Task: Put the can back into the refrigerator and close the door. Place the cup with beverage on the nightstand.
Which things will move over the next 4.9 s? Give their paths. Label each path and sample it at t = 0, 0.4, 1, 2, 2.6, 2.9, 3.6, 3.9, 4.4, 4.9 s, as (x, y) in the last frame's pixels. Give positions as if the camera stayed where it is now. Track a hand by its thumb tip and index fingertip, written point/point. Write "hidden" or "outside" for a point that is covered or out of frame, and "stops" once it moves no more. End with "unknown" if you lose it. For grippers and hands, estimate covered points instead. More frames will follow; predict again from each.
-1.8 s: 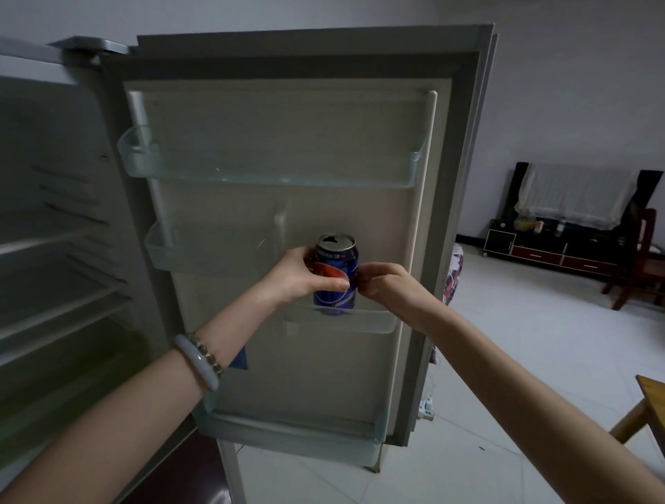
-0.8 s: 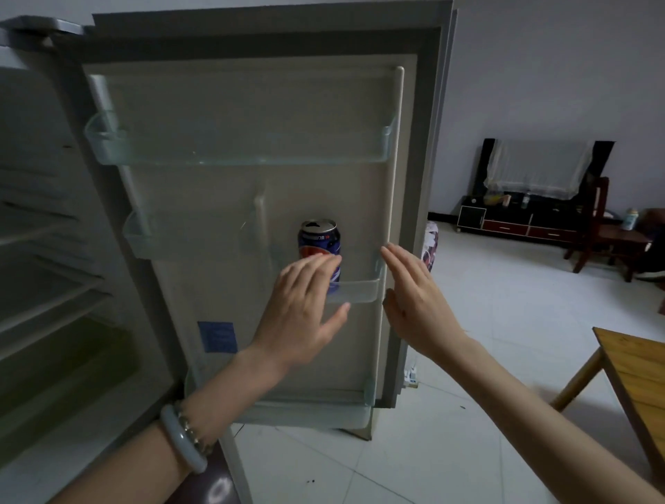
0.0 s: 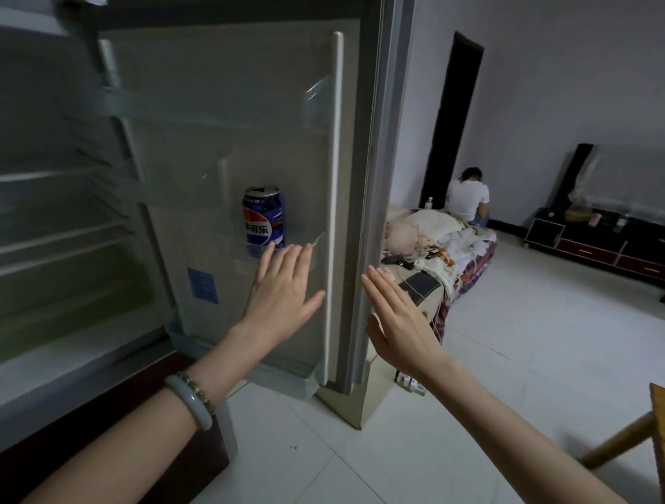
dark red refrigerator door with white lining: (249, 192) (266, 214) (106, 261) outside outside outside outside outside outside hidden
left hand: (323, 289)/(305, 243) (263, 317)/(244, 269) (90, 444)/(44, 378) outside outside outside outside outside (78, 423)/(93, 358) outside/(344, 488)
right hand: (374, 313)/(365, 276) (362, 334)/(349, 292) (186, 423)/(142, 370) outside outside outside outside outside (145, 426)/(166, 370) outside

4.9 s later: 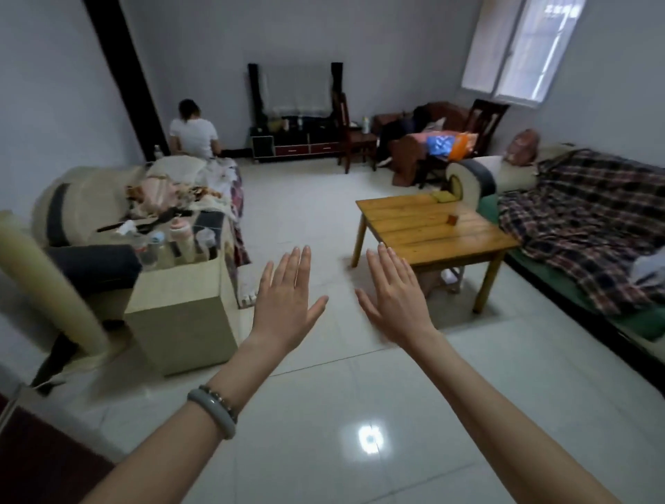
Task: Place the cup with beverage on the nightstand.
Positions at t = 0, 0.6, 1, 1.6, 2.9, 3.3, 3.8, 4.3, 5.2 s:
clear plastic cup of brown drink: (452, 219) (452, 219) (452, 219) (452, 219) (452, 219) (452, 219) (452, 219) (452, 219) (457, 181)
left hand: (325, 292)/(302, 246) (524, 268)/(504, 232) (570, 254)/(554, 223) (559, 214)/(544, 197) (498, 185)/(483, 178) (475, 188)/(461, 184) (461, 205)/(446, 203) (461, 219)/(448, 215) (468, 180)/(456, 176)
right hand: (359, 288)/(372, 254) (555, 269)/(569, 245) (599, 259)/(615, 235) (587, 211)/(597, 196) (511, 181)/(507, 173) (488, 183)/(484, 177) (470, 202)/(466, 197) (463, 217)/(456, 218) (471, 181)/(459, 177)

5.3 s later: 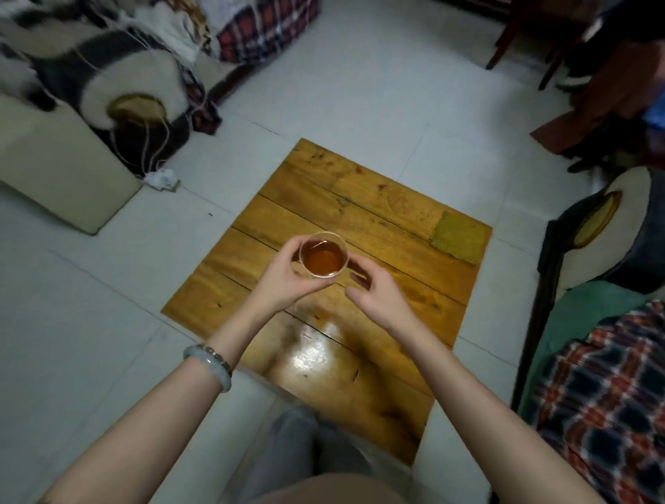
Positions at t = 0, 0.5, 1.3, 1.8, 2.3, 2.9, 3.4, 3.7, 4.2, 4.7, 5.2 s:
clear plastic cup of brown drink: (323, 257) (119, 278) outside outside outside outside outside outside outside outside outside
left hand: (335, 282)/(322, 242) (143, 302)/(108, 262) outside outside outside outside outside outside outside outside outside
right hand: (344, 291)/(339, 252) (178, 307)/(142, 269) outside outside outside outside outside outside outside outside outside

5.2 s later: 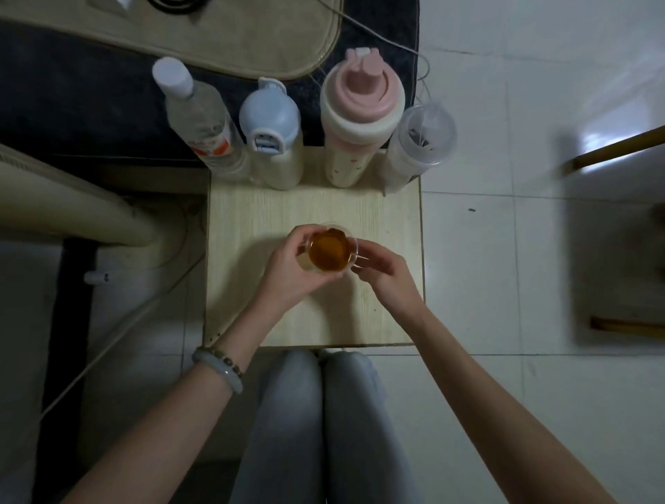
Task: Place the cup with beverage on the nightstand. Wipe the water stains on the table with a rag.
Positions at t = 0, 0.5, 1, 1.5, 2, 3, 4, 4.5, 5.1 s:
left hand: (345, 275)/(328, 229) (333, 277)/(318, 234) (318, 288)/(291, 226) (378, 320)/(388, 148) unknown
right hand: (361, 275)/(343, 241) (348, 269)/(336, 247) (370, 278)/(356, 243) (571, 324)/(566, 178) unknown

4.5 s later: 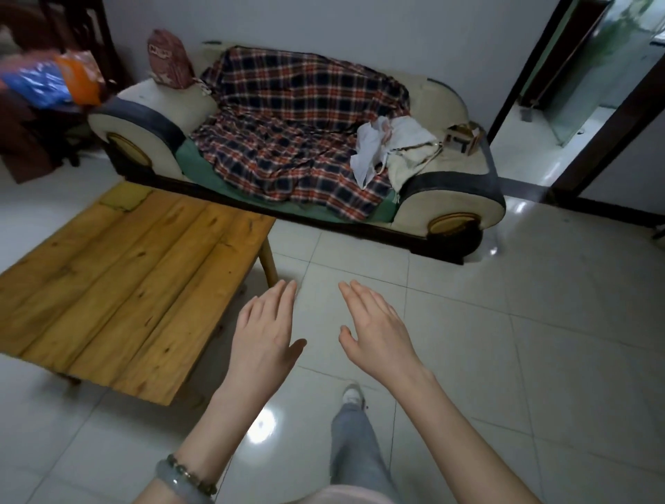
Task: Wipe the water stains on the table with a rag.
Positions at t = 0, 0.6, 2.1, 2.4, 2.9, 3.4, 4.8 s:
yellow-green rag: (126, 195) (126, 195) (126, 195) (126, 195) (126, 198) (143, 203) (188, 225)
left hand: (300, 354)/(288, 293) (286, 225)/(262, 186) (123, 191)/(102, 198) (130, 219)/(116, 235) (136, 224)/(118, 235) (147, 229)/(128, 238) (210, 270)/(162, 275)
right hand: (343, 322)/(342, 276) (304, 188)/(291, 161) (136, 178)/(123, 171) (123, 200)/(118, 193) (116, 203)/(109, 200) (137, 202)/(131, 202) (187, 234)/(174, 234)

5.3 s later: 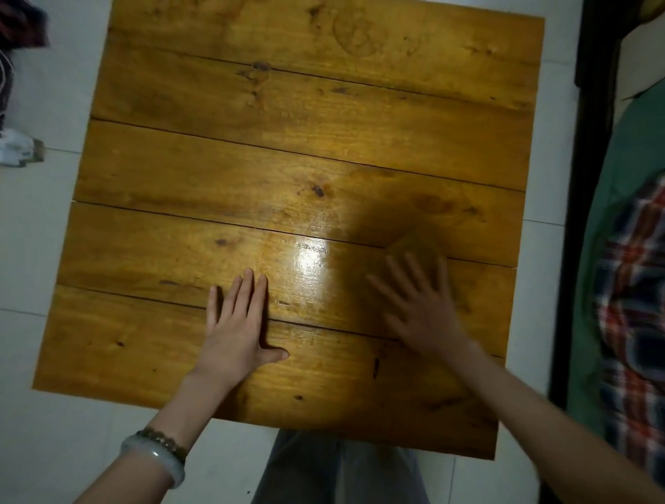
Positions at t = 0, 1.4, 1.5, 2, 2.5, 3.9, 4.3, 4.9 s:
yellow-green rag: (407, 279) (412, 234) (373, 202) (435, 261) (389, 329) (386, 312) (338, 229) (344, 309)
left hand: (289, 361)/(260, 275) (290, 359)/(253, 272) (289, 358)/(249, 273) (283, 355)/(236, 278) (282, 356)/(237, 273) (279, 351)/(233, 270) (280, 351)/(235, 270) (325, 314)/(298, 279)
right hand: (381, 306)/(369, 269) (378, 255)/(369, 219) (340, 213)/(346, 180) (402, 275)/(402, 238) (372, 362)/(357, 324) (373, 347)/(351, 311) (305, 248)/(308, 216) (375, 297)/(383, 276)

